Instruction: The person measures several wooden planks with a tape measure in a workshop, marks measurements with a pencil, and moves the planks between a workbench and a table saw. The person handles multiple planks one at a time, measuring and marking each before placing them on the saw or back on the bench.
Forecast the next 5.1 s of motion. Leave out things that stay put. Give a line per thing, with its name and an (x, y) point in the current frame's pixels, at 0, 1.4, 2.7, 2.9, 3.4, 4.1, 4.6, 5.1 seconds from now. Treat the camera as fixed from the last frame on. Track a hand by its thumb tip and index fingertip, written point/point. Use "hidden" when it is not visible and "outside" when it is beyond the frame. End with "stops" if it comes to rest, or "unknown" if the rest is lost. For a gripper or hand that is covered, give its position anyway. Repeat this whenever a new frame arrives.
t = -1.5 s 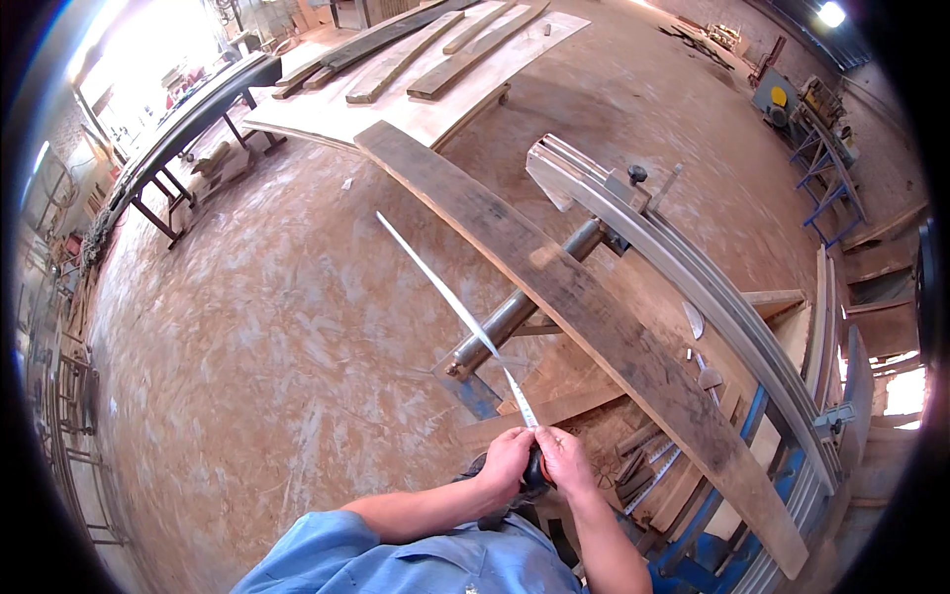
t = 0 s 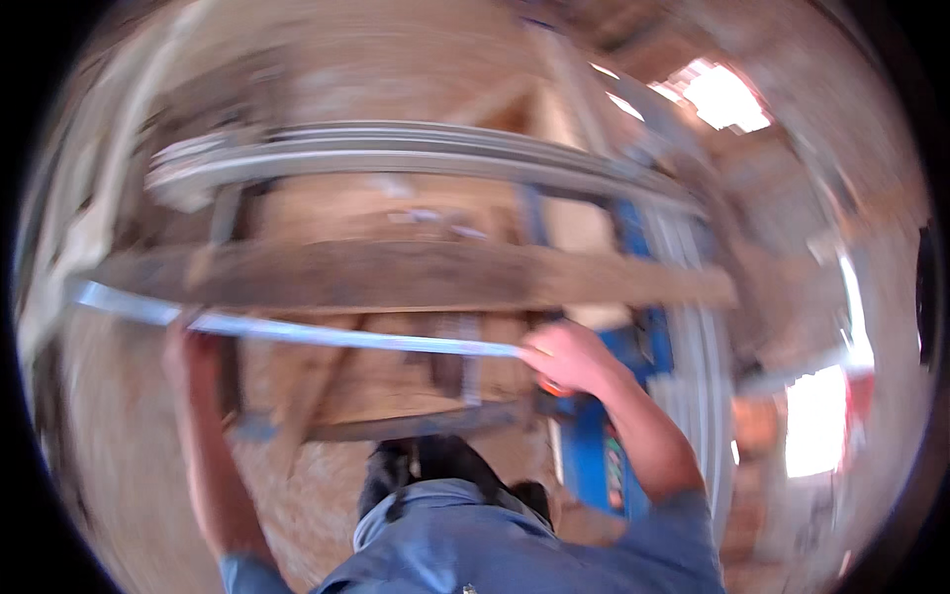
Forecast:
orange and black tape measure: (555, 385) (703, 304) (711, 302) (701, 294) hidden hidden hidden hidden
yellow pencil: (537, 350) (696, 285) (705, 275) (707, 273) (690, 272) (683, 280) (682, 279) (681, 271)
left hand: (189, 317)/(199, 312) (673, 333)/(673, 321) (693, 319)/(688, 307) stops
right hand: (524, 355)/(544, 363) (694, 287)/(696, 294) (699, 289)/(704, 291) (703, 275)/(709, 274) (693, 276)/(694, 275) (686, 280)/(687, 282) (686, 279)/(687, 279) (684, 271)/(686, 272)

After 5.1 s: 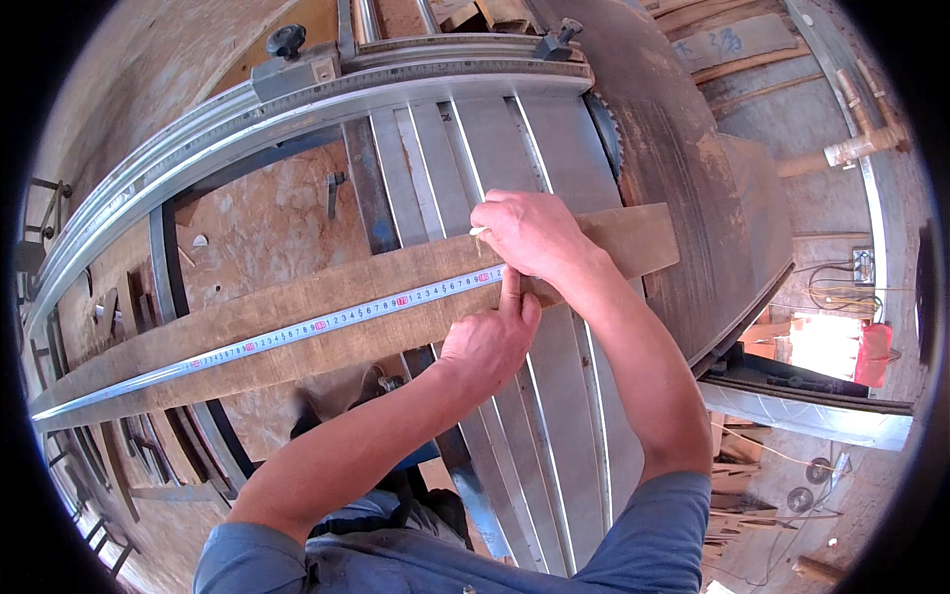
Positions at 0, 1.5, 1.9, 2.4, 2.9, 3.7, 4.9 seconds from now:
orange and black tape measure: hidden (395, 509) (267, 542) (186, 532) hidden hidden (127, 470)
yellow pencil: (479, 232) (435, 441) (279, 489) (180, 503) (136, 498) (267, 441) (301, 431)
left hand: (511, 327)/(510, 304) (155, 458)/(165, 439) (96, 482)/(96, 477) (120, 498)/(125, 493) (153, 500)/(170, 494) (109, 423)/(125, 414) (87, 412)/(96, 401)
right hand: (488, 231)/(495, 230) (428, 453)/(443, 441) (264, 513)/(280, 503) (176, 512)/(187, 497) (146, 523)/(134, 494) (248, 454)/(256, 443) (282, 444)/(299, 444)

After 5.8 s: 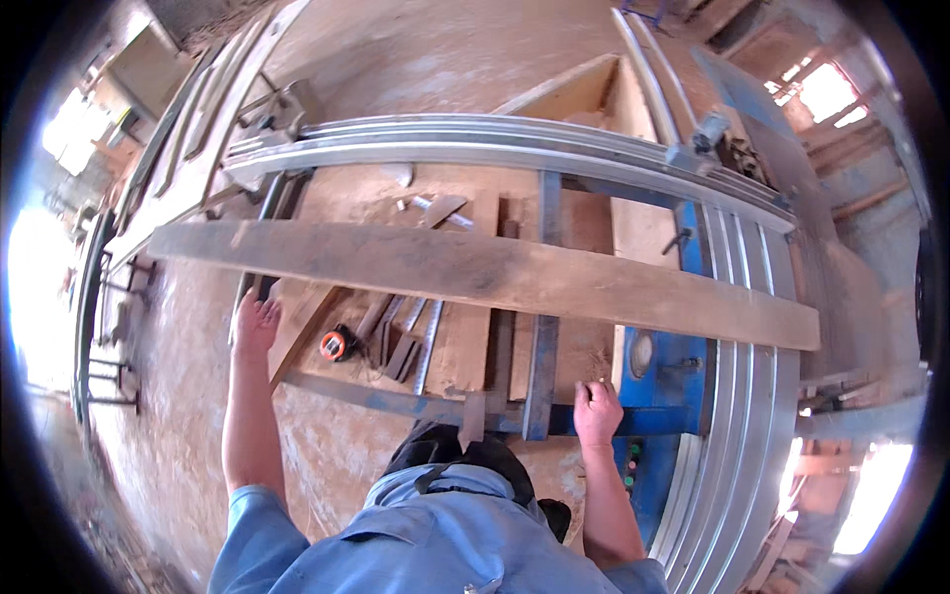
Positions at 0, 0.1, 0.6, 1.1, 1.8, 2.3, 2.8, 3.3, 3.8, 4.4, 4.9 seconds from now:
wide stained brown plank: (468, 269) (468, 269) (478, 293) (484, 273) (509, 250) (524, 240) (539, 211) (544, 193) (545, 201) (534, 220) (496, 225)
yellow pencil: (601, 385) (598, 386) (593, 389) (594, 388) (595, 393) (590, 390) (587, 390) (587, 394) (585, 397) hidden hidden
sliding saw table with aluminium fence: (527, 146) (535, 148) (547, 157) (551, 155) (548, 159) (547, 153) (555, 148) (545, 144) (546, 148) (544, 166) (542, 174)
left hand: (249, 290)/(258, 297) (252, 291)/(256, 282) (258, 257)/(268, 260) (274, 241)/(268, 232) (327, 214)/(330, 232) (546, 283)/(565, 233) (555, 252)/(575, 213) (568, 230)/(584, 195) (579, 235)/(591, 197) (555, 237)/(549, 202) (352, 229)/(363, 236)
right hand: (580, 386)/(587, 391) (581, 386)/(588, 393) (574, 390)/(583, 399) (576, 388)/(584, 400) (578, 394)/(585, 403) (573, 393)/(581, 407) (567, 393)/(578, 408) (565, 396)/(576, 411) (566, 401)/(577, 413) (577, 417)/(584, 428) (585, 436)/(588, 444)

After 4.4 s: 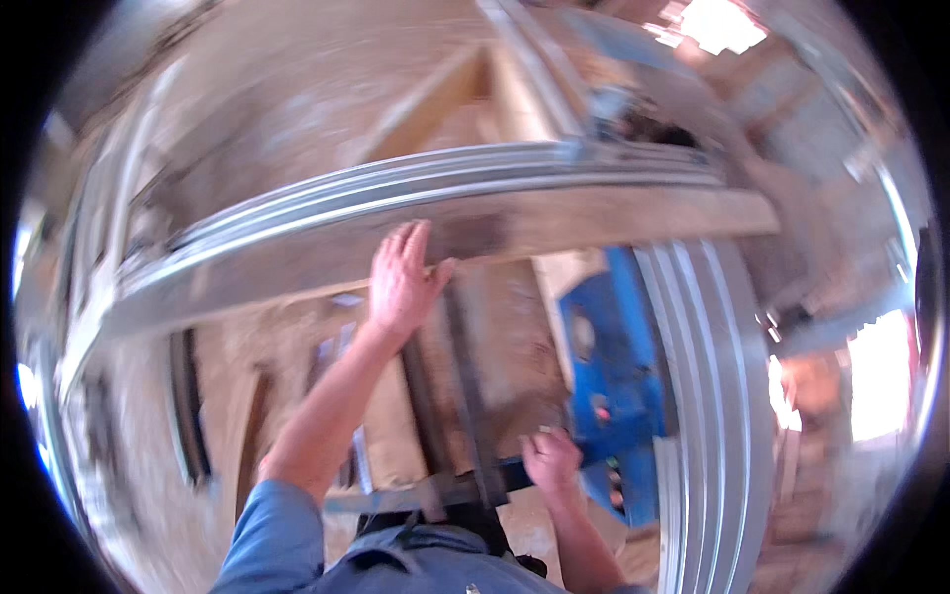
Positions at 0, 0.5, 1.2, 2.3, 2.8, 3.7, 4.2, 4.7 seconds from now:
wide stained brown plank: (423, 238) (385, 254) (453, 251) (451, 248) (414, 271) (336, 259) stops
yellow pencil: hidden hidden (541, 471) (540, 469) (546, 468) (547, 478) (389, 527) (299, 552)
sliding saw table with aluminium fence: (416, 178) (408, 190) (449, 199) (440, 199) (407, 215) (313, 248) stops
left hand: (431, 262)/(414, 226) (240, 312)/(255, 313) (245, 335)/(255, 331) (255, 334)/(266, 328) (268, 337)/(283, 331) (340, 568)/(337, 552) outside outside
right hand: (524, 437)/(535, 446) (540, 452)/(546, 458) (522, 481)/(538, 488) (521, 479)/(535, 487) (533, 475)/(543, 480) (546, 469)/(548, 464) (380, 520)/(371, 504) (287, 546)/(281, 533)

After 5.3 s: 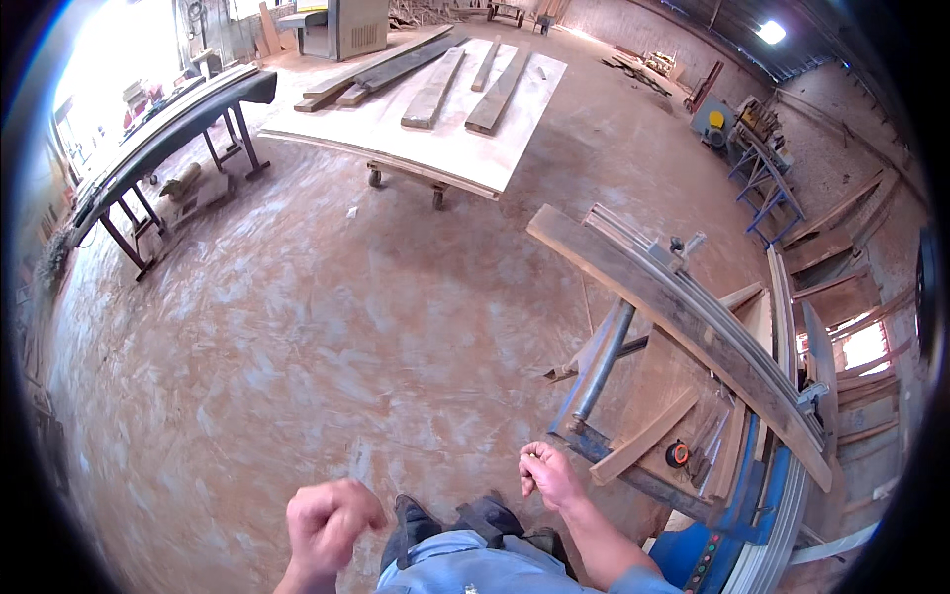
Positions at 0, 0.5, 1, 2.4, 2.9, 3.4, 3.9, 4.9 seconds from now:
yellow pencil: (528, 472) (486, 328) (453, 217) (481, 138) (462, 123) (424, 100) (412, 59) (414, 51)
long light brown plank: (500, 88) (500, 88) (500, 88) (501, 90) (492, 80) (481, 77) (478, 55) (484, 56)
left hand: (358, 504)/(372, 518) (261, 295)/(322, 287) (297, 154)/(311, 160) (267, 237)/(264, 248) (267, 246)/(264, 255) (263, 242)/(264, 243) (256, 251)/(258, 253) (258, 269)/(254, 265)
right hand: (523, 457)/(520, 456) (457, 350)/(452, 358) (459, 197)/(452, 202) (499, 122)/(488, 129) (481, 111)/(468, 108) (448, 89)/(442, 81) (437, 45)/(426, 39) (444, 37)/(431, 28)

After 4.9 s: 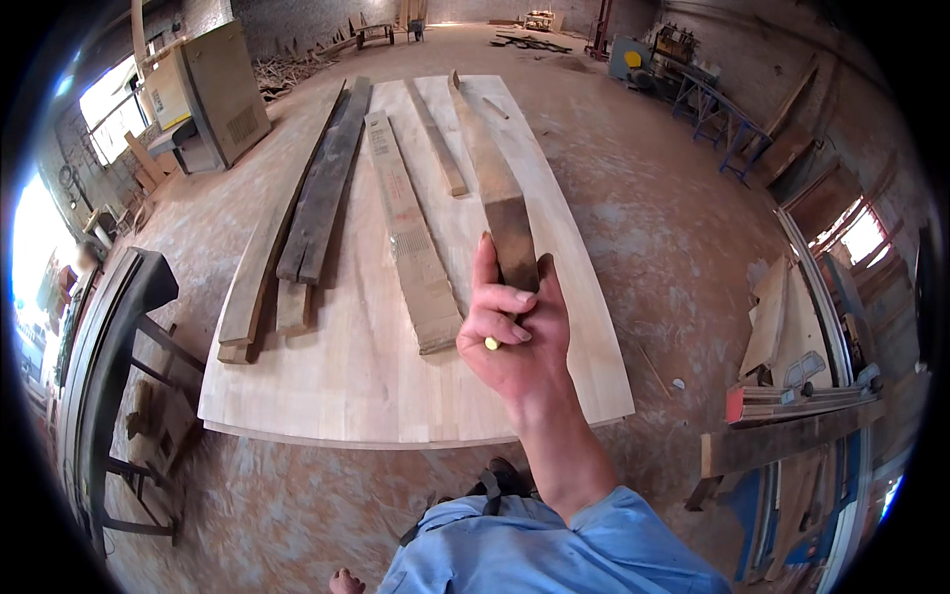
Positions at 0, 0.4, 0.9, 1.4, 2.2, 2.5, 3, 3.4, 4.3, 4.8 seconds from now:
yellow pencil: (497, 340) (521, 402) (579, 413) (576, 430) (534, 416) (414, 396) (360, 332) (333, 296) hidden hidden
long light brown plank: (484, 151) (478, 196) (503, 204) (510, 210) (376, 194) (528, 203) stops
dark weathered plank: (327, 175) (327, 175) (327, 175) (327, 175) (327, 175) (327, 175) (315, 188) (322, 190) (311, 229) (269, 242)
left hand: (353, 578)/(344, 577) (348, 564)/(346, 566) (348, 563)/(349, 563) (340, 539)/(340, 538) (345, 568)/(348, 571) (295, 554)/(296, 554) (279, 582)/(283, 585) (277, 589)/(283, 592) (272, 570)/(275, 571) (264, 566)/(263, 567)
right hand: (545, 252)/(500, 237) (547, 344)/(510, 355) (597, 376)/(578, 390) (585, 392)/(571, 409) (510, 394)/(511, 407) (390, 369)/(394, 383) (327, 276)/(340, 291) (329, 261)/(330, 280) (324, 349)/(309, 358) (248, 337)/(217, 368)

